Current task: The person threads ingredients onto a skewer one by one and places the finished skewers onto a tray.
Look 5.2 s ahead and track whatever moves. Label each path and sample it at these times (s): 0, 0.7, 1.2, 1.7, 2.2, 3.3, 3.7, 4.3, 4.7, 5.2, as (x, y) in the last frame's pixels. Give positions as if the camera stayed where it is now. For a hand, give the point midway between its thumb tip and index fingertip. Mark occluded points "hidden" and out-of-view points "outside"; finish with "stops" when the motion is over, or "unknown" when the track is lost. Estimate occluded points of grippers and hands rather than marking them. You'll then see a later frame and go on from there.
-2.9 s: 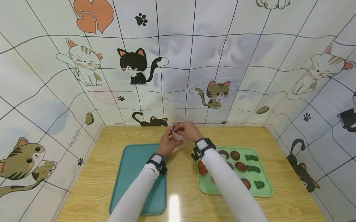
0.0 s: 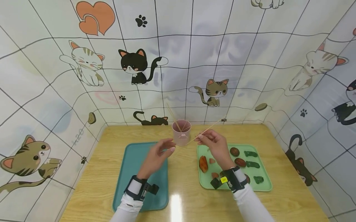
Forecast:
thin wooden skewer: (200, 134) (194, 144) (192, 148) (191, 150) (190, 150) (175, 155) (175, 154) (174, 154) stops
left hand: (176, 144) (182, 162) (179, 165) (178, 168) (177, 169) (166, 170) (165, 171) (164, 172) stops
right hand: (202, 136) (189, 152) (188, 154) (187, 155) (187, 156) (220, 142) (223, 145) (224, 148) (224, 147) (226, 142)

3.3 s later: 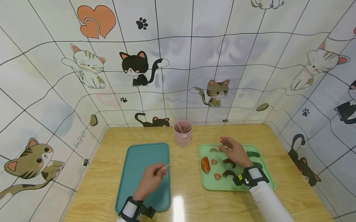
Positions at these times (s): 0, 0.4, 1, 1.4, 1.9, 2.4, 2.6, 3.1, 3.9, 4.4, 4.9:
thin wooden skewer: (177, 156) (177, 155) (176, 155) (176, 156) (175, 157) (180, 161) (183, 162) (189, 163) stops
curved dark red sausage piece: (222, 149) (222, 149) (223, 149) (223, 148) (225, 143) (222, 140) (219, 139) (212, 143) (206, 144) (199, 151) (188, 158)
left hand: (168, 172) (168, 173) (166, 173) (165, 175) (166, 175) (170, 176) (173, 177) (177, 179) (176, 179) (178, 179) (179, 176)
right hand: (222, 142) (225, 145) (226, 149) (226, 148) (228, 142) (226, 139) (223, 139) (215, 142) (210, 144) (201, 152) (190, 159)

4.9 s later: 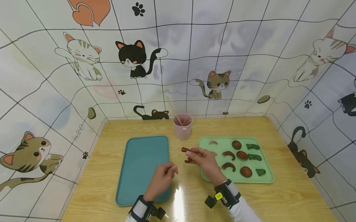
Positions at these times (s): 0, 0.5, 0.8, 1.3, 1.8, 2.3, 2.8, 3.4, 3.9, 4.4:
thin wooden skewer: (189, 155) (189, 154) (188, 154) (186, 153) (184, 151) (181, 150) (180, 150) (178, 151) stops
curved dark red sausage piece: (187, 153) (182, 157) (182, 157) (181, 158) (180, 158) (178, 158) (177, 158) (176, 158) stops
left hand: (179, 170) (179, 168) (179, 168) (178, 168) (177, 168) (175, 168) (174, 168) (172, 168) stops
right hand: (190, 153) (184, 157) (183, 157) (183, 158) (186, 156) (196, 152) (212, 148) (227, 149) (230, 153) (230, 153)

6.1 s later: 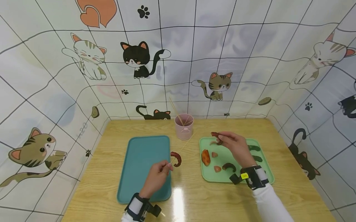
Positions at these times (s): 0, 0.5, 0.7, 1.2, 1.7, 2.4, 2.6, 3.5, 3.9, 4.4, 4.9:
curved dark red sausage piece: (218, 136) (214, 131) (211, 131) (206, 132) (203, 134) (194, 143) (192, 146) (188, 149) (187, 150) (186, 150) (184, 149)
right hand: (221, 135) (217, 130) (214, 129) (210, 131) (206, 133) (197, 144) (195, 146) (191, 149) (190, 150) (195, 149) (211, 147)

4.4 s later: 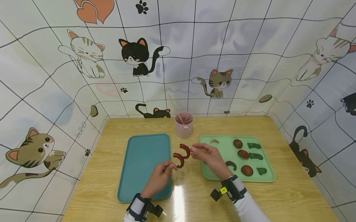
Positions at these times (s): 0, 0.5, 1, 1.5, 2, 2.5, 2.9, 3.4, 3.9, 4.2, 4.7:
curved dark red sausage piece: (231, 163) (231, 163) (231, 163) (229, 163) (228, 161) (226, 159) (226, 152) (224, 141) (218, 134) (212, 133) (207, 134)
right hand: (195, 148) (211, 145) (226, 158) (231, 164) (230, 164) (228, 160) (228, 153) (226, 138) (219, 132) (214, 131) (210, 133)

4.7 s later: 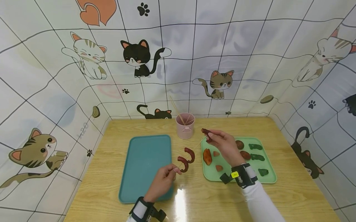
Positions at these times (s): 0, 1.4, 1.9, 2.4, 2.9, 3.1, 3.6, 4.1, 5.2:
thin wooden skewer: (190, 155) (189, 155) (188, 155) (187, 155) (179, 150) (175, 149) (158, 143) (151, 142) (155, 143)
curved dark red sausage piece: (185, 163) (185, 162) (183, 162) (182, 162) (173, 158) (169, 156) (153, 148) (144, 146) (148, 144)
curved dark red sausage piece: (192, 154) (191, 152) (190, 153) (188, 152) (180, 149) (176, 148) (160, 142) (152, 141) (156, 143)
curved dark red sausage piece: (208, 134) (197, 144) (196, 145) (195, 146) (187, 143) (181, 142) (165, 136) (158, 137) (162, 141)
left hand: (182, 171) (181, 170) (181, 170) (179, 170) (170, 166) (166, 164) (149, 155) (140, 151) (143, 145)
right hand: (211, 133) (200, 144) (198, 145) (198, 145) (195, 147) (192, 149) (183, 161) (173, 168) (173, 171)

